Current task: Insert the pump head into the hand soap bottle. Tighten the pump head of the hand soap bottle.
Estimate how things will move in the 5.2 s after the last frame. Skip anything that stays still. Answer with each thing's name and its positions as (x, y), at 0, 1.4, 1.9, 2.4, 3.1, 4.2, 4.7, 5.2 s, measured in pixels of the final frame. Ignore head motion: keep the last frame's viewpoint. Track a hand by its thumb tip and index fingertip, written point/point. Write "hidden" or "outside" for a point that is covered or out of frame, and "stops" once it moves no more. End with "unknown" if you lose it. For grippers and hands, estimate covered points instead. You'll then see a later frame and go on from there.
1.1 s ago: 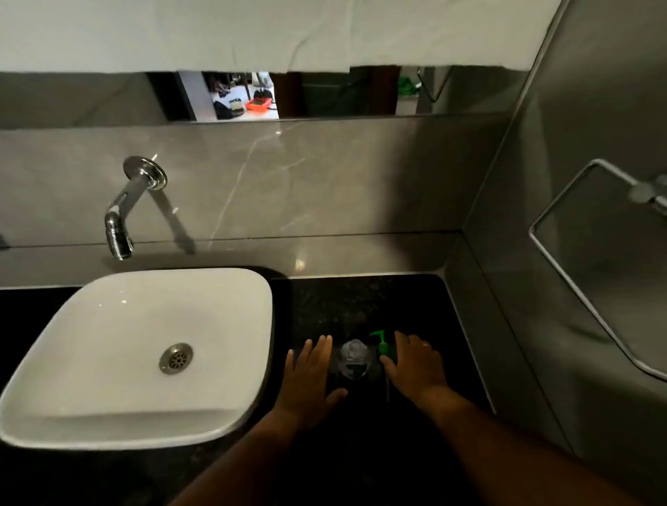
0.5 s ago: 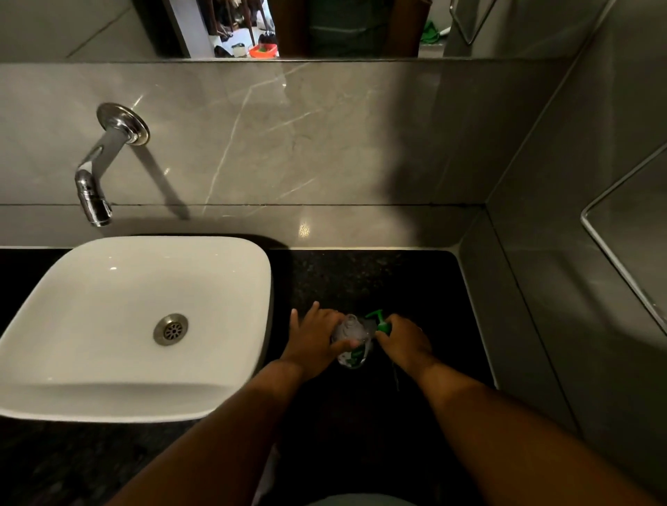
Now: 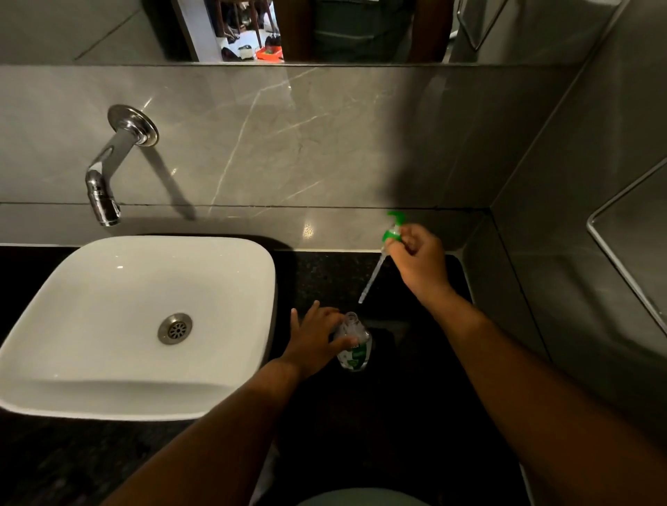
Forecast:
green pump head with tube: (393, 233) (363, 320) (364, 318) (361, 319) (362, 320) (358, 316) (357, 312) (362, 321)
left hand: (356, 337)/(347, 317) (363, 347)/(354, 325) (367, 348)/(355, 322) (364, 349)/(352, 322) stops
right hand: (387, 240)/(388, 237) (346, 336)/(363, 299) (356, 334)/(374, 293) (357, 334)/(367, 295) (349, 333)/(366, 301) (348, 329)/(346, 299) (346, 324)/(347, 311) (362, 346)/(369, 316)

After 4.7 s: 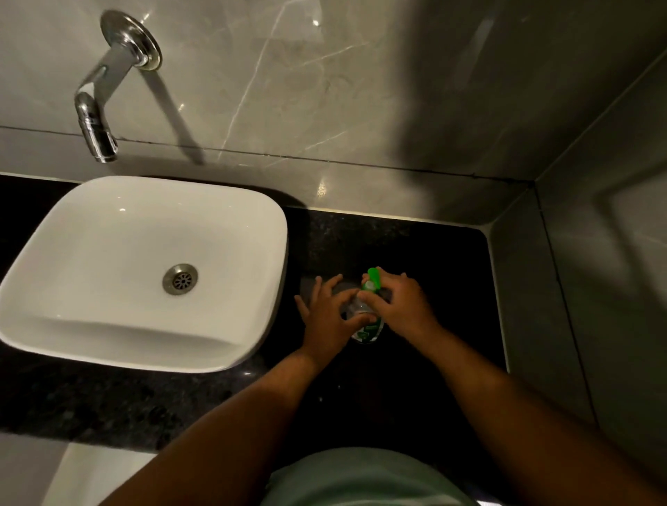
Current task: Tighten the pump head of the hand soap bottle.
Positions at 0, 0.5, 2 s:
green pump head with tube: (371, 283) (377, 293) (372, 304)
right hand: (359, 294)/(361, 280) (374, 319)/(384, 288) (376, 292)/(372, 290)

